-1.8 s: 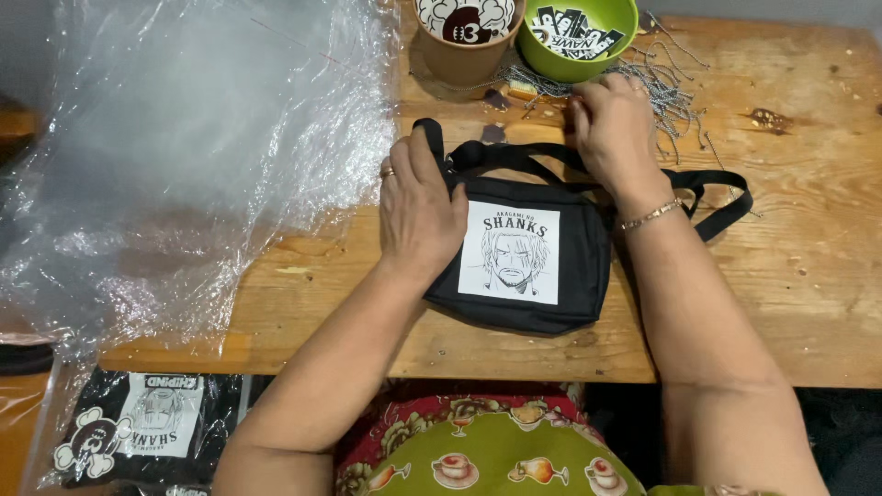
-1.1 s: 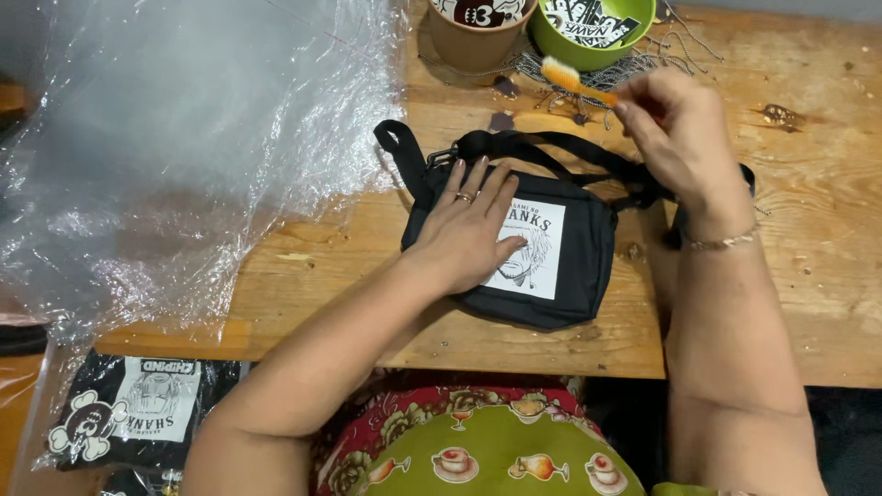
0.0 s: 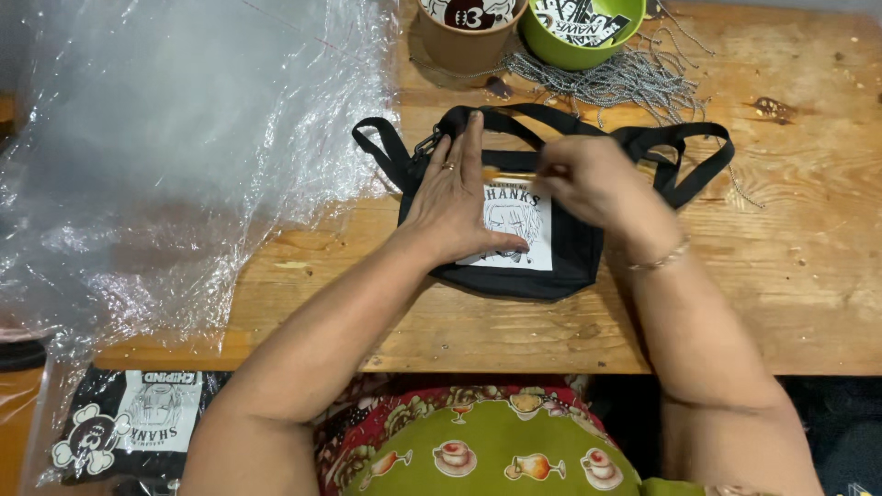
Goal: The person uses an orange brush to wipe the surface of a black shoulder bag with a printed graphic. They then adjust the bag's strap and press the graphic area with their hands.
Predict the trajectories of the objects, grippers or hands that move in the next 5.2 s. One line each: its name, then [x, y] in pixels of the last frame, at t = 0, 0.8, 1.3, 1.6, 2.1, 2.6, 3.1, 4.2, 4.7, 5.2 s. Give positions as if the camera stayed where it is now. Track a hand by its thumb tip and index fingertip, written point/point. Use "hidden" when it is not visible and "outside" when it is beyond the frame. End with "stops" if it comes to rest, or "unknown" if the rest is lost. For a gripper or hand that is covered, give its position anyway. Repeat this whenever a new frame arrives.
orange toothbrush: [515, 175] [567, 172] [566, 156] [556, 158] [561, 158] [574, 158] [584, 168] [572, 184] [535, 183] [536, 186]
left hand: [530, 250]/[480, 117] [526, 250]/[483, 125] [526, 251]/[478, 116] [526, 251]/[480, 115] [492, 158]/[461, 103] [488, 160]/[461, 107] [512, 183]/[481, 115] [523, 223]/[460, 138] [528, 236]/[454, 127] [530, 232]/[465, 141]
right hand: [539, 183]/[533, 175] [607, 177]/[605, 186] [604, 163]/[606, 168] [593, 167]/[596, 173] [602, 169]/[605, 167] [621, 170]/[621, 165] [626, 181]/[622, 175] [605, 188]/[595, 178] [576, 190]/[564, 173] [569, 198]/[567, 176]

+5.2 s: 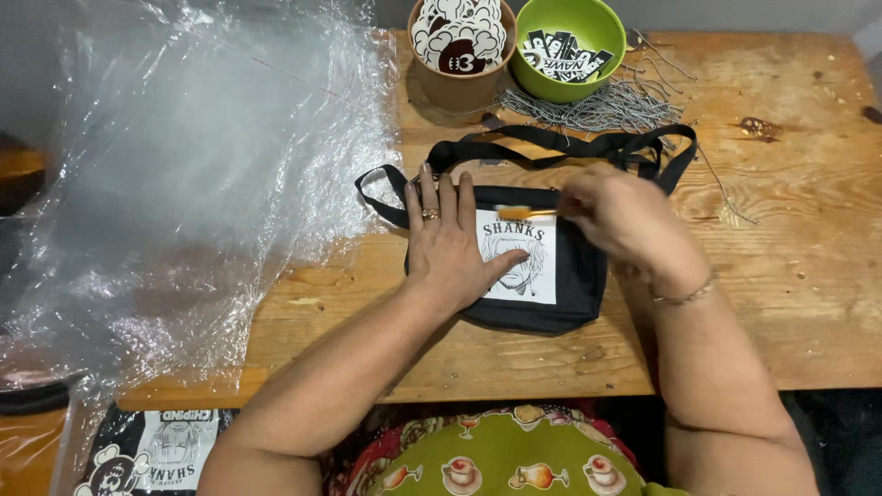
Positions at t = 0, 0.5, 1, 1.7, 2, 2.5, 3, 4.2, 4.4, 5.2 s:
black shoulder bag with printed graphic: [509, 256] [510, 257] [508, 248] [511, 251] [511, 253] [511, 254] [509, 253] [507, 251] [508, 250] [508, 236]
orange toothbrush: [535, 214] [591, 212] [585, 200] [516, 229] [611, 204] [573, 231] [614, 201] [602, 230] [606, 194] [495, 247]
left hand: [531, 259]/[464, 175] [526, 248]/[476, 179] [525, 249]/[477, 193] [532, 257]/[484, 178] [541, 261]/[494, 187] [526, 238]/[486, 172] [532, 246]/[505, 185] [531, 251]/[504, 186] [527, 247]/[504, 184] [494, 205]/[485, 145]
right hand: [566, 224]/[564, 203] [629, 210]/[623, 207] [627, 208]/[620, 197] [541, 233]/[532, 222] [653, 211]/[644, 207] [612, 234]/[604, 232] [646, 206]/[642, 207] [643, 224]/[632, 224] [640, 197]/[635, 193] [509, 249]/[502, 243]

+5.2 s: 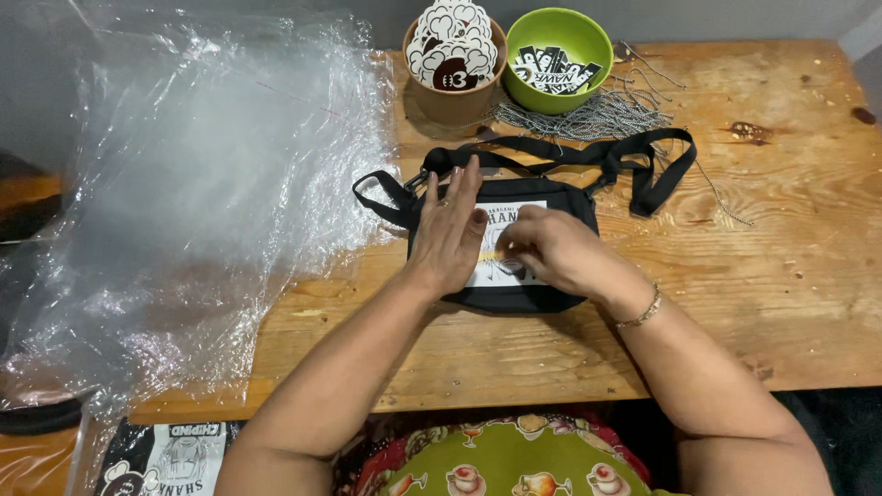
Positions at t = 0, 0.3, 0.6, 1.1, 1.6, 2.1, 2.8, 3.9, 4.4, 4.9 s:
black shoulder bag with printed graphic: [504, 244] [506, 241] [505, 237] [506, 237] [505, 238] [507, 238] [507, 241] [520, 222] [517, 218] [511, 241]
orange toothbrush: [493, 255] [609, 257] [553, 235] [514, 206] [508, 196] [527, 184] [546, 180] [509, 234] [619, 195] [574, 193]
left hand: [489, 214]/[480, 156] [492, 217]/[483, 167] [498, 216]/[482, 166] [508, 215]/[471, 155] [512, 219]/[469, 155] [515, 219]/[472, 158] [531, 252]/[495, 184] [500, 214]/[471, 165] [508, 233]/[478, 179] [521, 250]/[485, 230]
right hand: [508, 257]/[500, 252] [649, 249]/[640, 250] [590, 235]/[584, 230] [547, 215]/[542, 206] [536, 213]/[534, 203] [558, 202]/[555, 196] [552, 207]/[565, 169] [526, 238]/[515, 230] [654, 205]/[647, 197] [605, 203]/[596, 190]

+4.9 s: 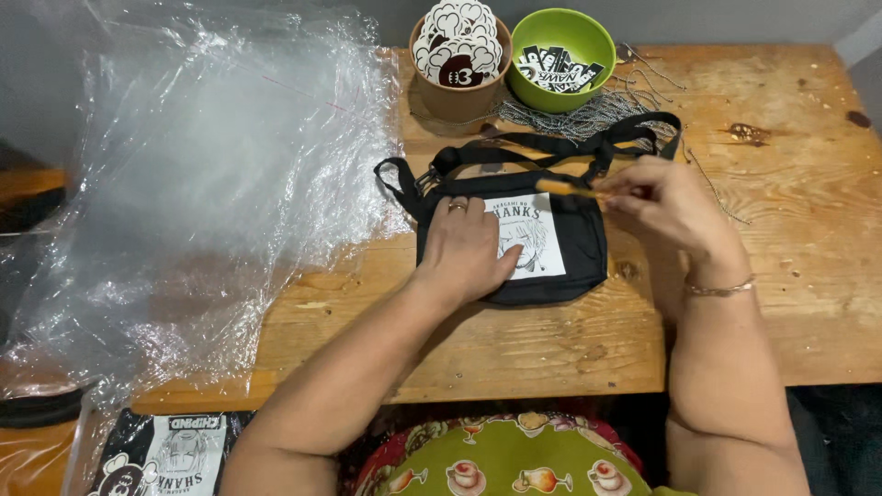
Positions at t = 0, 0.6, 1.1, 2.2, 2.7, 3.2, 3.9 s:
orange toothbrush: [576, 192] [562, 204] [587, 195] [585, 198] [606, 191] [595, 255] [554, 213]
left hand: [523, 248]/[487, 227] [531, 254]/[503, 194] [539, 255]/[494, 178] [534, 264]/[505, 189] [530, 281]/[506, 189] [527, 284]/[507, 192] [531, 286]/[492, 174]
right hand: [606, 203]/[598, 189] [587, 206]/[583, 198] [631, 207]/[617, 184] [624, 204]/[615, 190] [635, 200]/[628, 194] [629, 250]/[613, 247] [584, 222]/[575, 206]

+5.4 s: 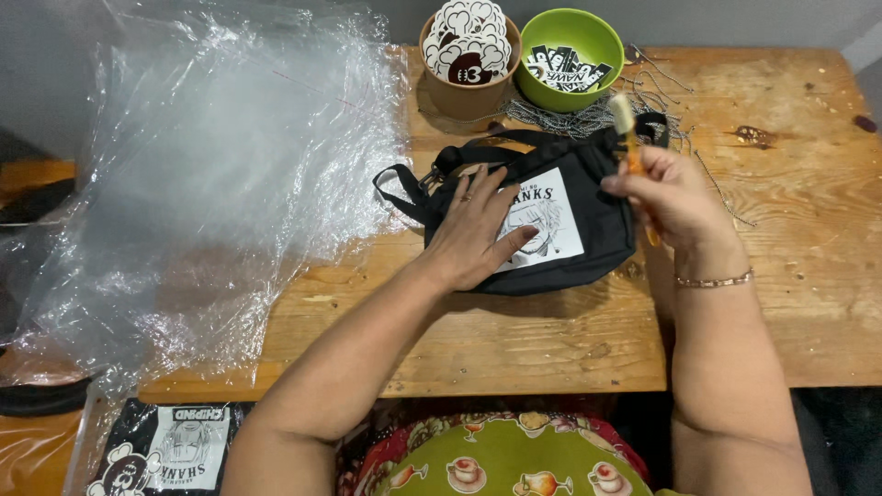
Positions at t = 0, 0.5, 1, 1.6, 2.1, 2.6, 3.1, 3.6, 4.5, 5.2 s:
black shoulder bag with printed graphic: [532, 223] [538, 192] [634, 109] [540, 230] [542, 238] [547, 244] [525, 242] [513, 247] [508, 250] [505, 246]
orange toothbrush: [634, 158] [577, 137] [687, 168] [644, 155] [630, 137] [706, 112] [648, 128] [616, 131] [505, 200] [562, 198]
left hand: [533, 230]/[518, 185] [539, 243]/[530, 175] [465, 165]/[516, 179] [485, 193]/[470, 186] [470, 203]/[481, 162] [485, 190]/[496, 171] [455, 201]/[464, 183] [476, 193]/[469, 170] [543, 288]/[495, 197] [543, 289]/[479, 174]
right hand: [603, 186]/[623, 180] [527, 230]/[538, 202] [669, 170]/[671, 157] [627, 174]/[670, 203] [656, 136]/[625, 170] [666, 154]/[669, 99] [618, 158]/[645, 123] [621, 159]/[618, 144] [523, 204]/[519, 204] [597, 207]/[589, 203]

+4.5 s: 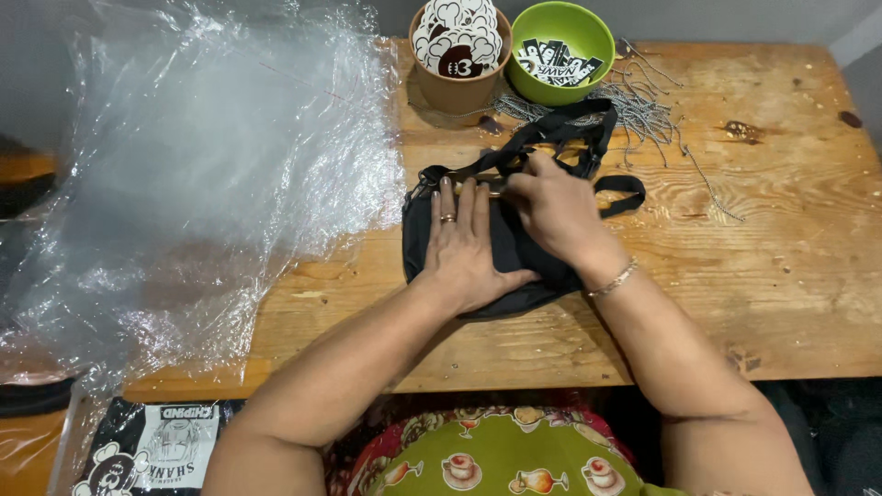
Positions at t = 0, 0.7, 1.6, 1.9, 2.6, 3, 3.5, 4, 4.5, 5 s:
black shoulder bag with printed graphic: [499, 245] [496, 241] [496, 240] [497, 242] [496, 235] [496, 235] [490, 228] [491, 227] [491, 217] [488, 214]
orange toothbrush: [496, 194] [552, 193] [494, 211] [562, 211] [592, 151] [563, 163] [523, 169] [479, 172] [544, 166] [527, 158]
left hand: [534, 283]/[486, 192] [533, 284]/[470, 168] [527, 285]/[474, 162] [534, 287]/[469, 162] [536, 275]/[468, 166] [516, 249]/[470, 199] [518, 245]/[467, 194] [521, 248]/[470, 189] [512, 228]/[466, 181] [498, 225]/[472, 169]
right hand: [513, 199]/[510, 198] [588, 202]/[580, 197] [515, 217]/[515, 222] [593, 215]/[589, 211] [617, 179]/[610, 167] [595, 184]/[585, 169] [565, 185]/[554, 178] [520, 189]/[505, 182] [588, 186]/[581, 172] [570, 174]/[566, 166]

